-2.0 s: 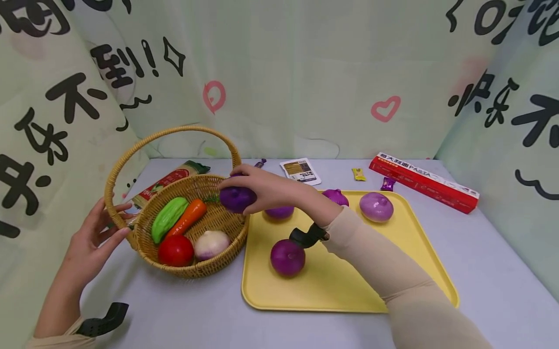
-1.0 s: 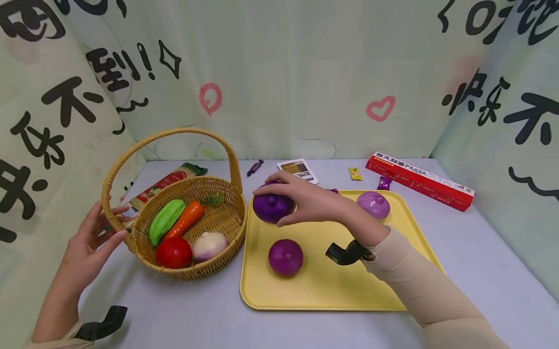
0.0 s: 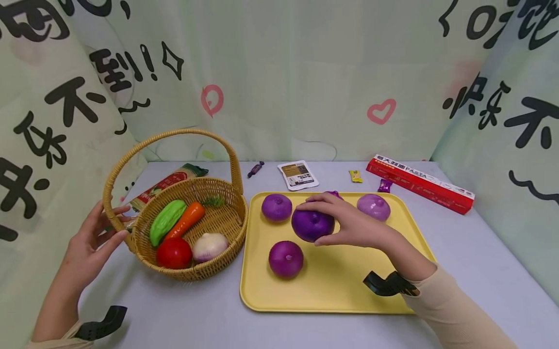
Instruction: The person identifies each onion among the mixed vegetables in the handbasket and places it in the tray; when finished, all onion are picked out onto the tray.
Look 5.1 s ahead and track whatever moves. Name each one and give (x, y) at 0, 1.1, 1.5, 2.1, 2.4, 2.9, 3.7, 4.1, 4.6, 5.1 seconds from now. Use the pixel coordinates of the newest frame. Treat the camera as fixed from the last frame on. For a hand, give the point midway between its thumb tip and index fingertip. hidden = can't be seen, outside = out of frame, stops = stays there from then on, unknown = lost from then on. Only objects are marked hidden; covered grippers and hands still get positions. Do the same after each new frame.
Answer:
dark purple onion: (313, 223) (328, 235) (329, 243) (333, 249) (336, 254) (339, 260) stops
right hand: (312, 227) (327, 238) (330, 244) (333, 250) (336, 255) (338, 261) (341, 258) (344, 254) (346, 250) (350, 239)

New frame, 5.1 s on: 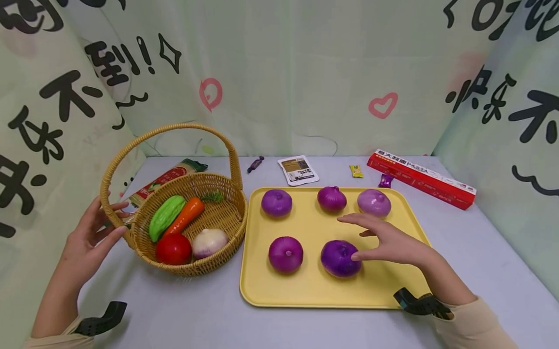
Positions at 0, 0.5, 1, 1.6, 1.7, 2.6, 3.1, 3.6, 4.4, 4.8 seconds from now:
right hand: (350, 236) (338, 226) (310, 213) (285, 203) (281, 202) (252, 194) (236, 195) (222, 197) (211, 215) (217, 229)

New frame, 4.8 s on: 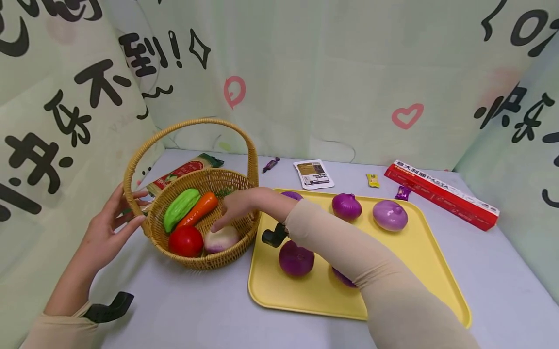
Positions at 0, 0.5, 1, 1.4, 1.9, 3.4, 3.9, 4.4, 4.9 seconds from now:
white and lilac onion: (221, 239) (220, 240) (218, 241) (216, 241) (216, 242) (219, 230) (223, 226) (227, 219) (239, 213)
right hand: (230, 226) (223, 237) (217, 241) (214, 241) (213, 241) (220, 228) (222, 225) (226, 219) (239, 212)

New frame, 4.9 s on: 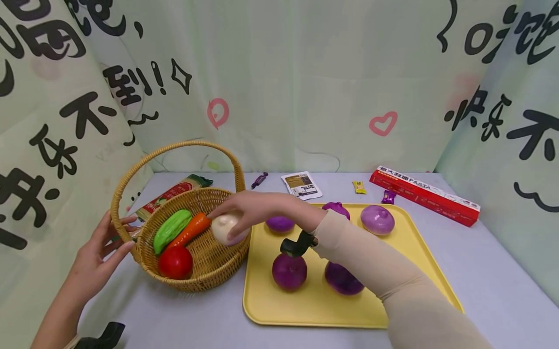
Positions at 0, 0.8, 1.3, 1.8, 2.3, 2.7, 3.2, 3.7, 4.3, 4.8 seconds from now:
white and lilac onion: (228, 228) (259, 220) (280, 218) (299, 219) (310, 221) (319, 222) (340, 225) (363, 236) (389, 248) hidden
right hand: (228, 227) (259, 219) (279, 215) (297, 218) (307, 218) (317, 220) (338, 224) (362, 233) (388, 243) unknown

